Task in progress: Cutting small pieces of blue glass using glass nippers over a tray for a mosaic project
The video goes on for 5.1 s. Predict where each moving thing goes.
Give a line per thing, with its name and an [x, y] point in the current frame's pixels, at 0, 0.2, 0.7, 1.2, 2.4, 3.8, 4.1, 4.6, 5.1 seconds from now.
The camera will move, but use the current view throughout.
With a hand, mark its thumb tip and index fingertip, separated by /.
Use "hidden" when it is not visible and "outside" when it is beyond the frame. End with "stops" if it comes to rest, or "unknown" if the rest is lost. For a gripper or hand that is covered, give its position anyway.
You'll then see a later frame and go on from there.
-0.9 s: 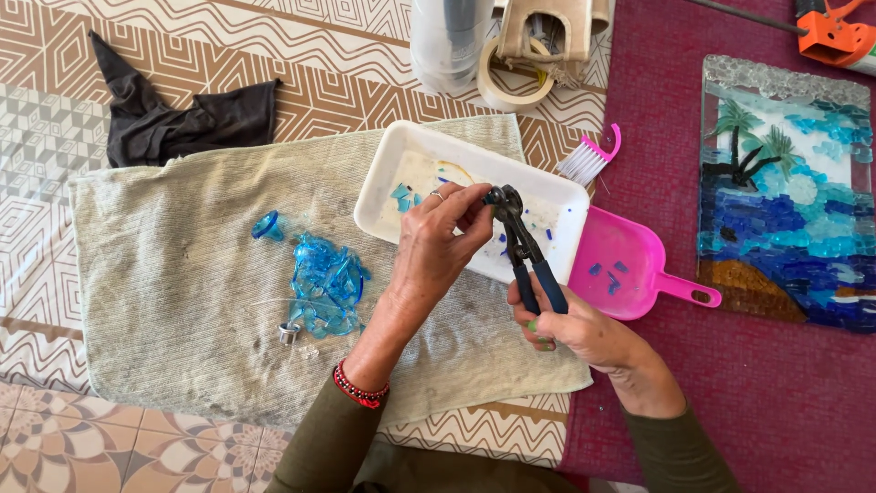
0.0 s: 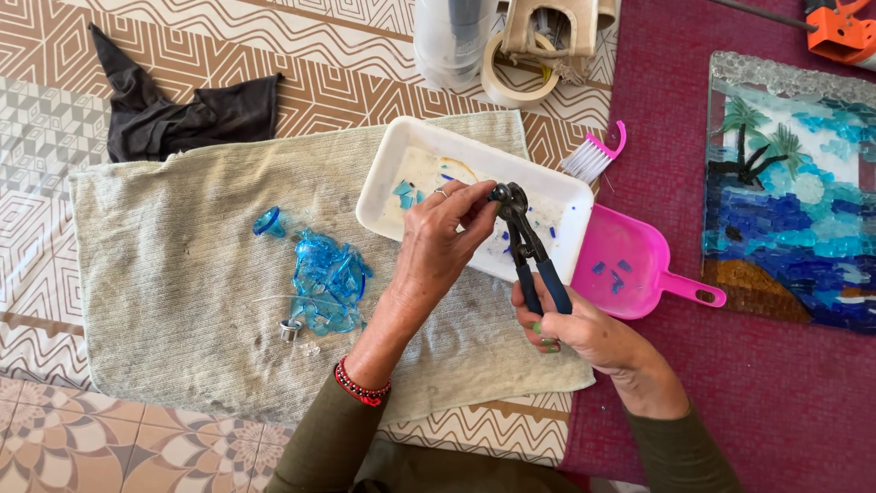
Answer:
black glass nippers with blue handles: [527, 242] [527, 244] [505, 260] [492, 267] [491, 267] [488, 267] [496, 256] [597, 178] [519, 182]
small blue glass piece: [493, 193] [493, 195] [467, 211] hidden hidden hidden hidden [475, 202] [484, 203]
left hand: [494, 201]/[495, 184] [493, 203]/[496, 186] [437, 179]/[489, 157] [450, 178]/[491, 202] [455, 183]/[491, 204] [454, 188]/[490, 201] [436, 176]/[490, 174] [368, 182]/[498, 153] [404, 178]/[510, 147]
right hand: [541, 333]/[519, 306] [542, 333]/[518, 307] [511, 343]/[495, 322] [487, 343]/[474, 333] [485, 322]/[485, 337] [477, 333]/[505, 343] [501, 326]/[489, 322] [523, 269]/[541, 242] [491, 231]/[516, 221]

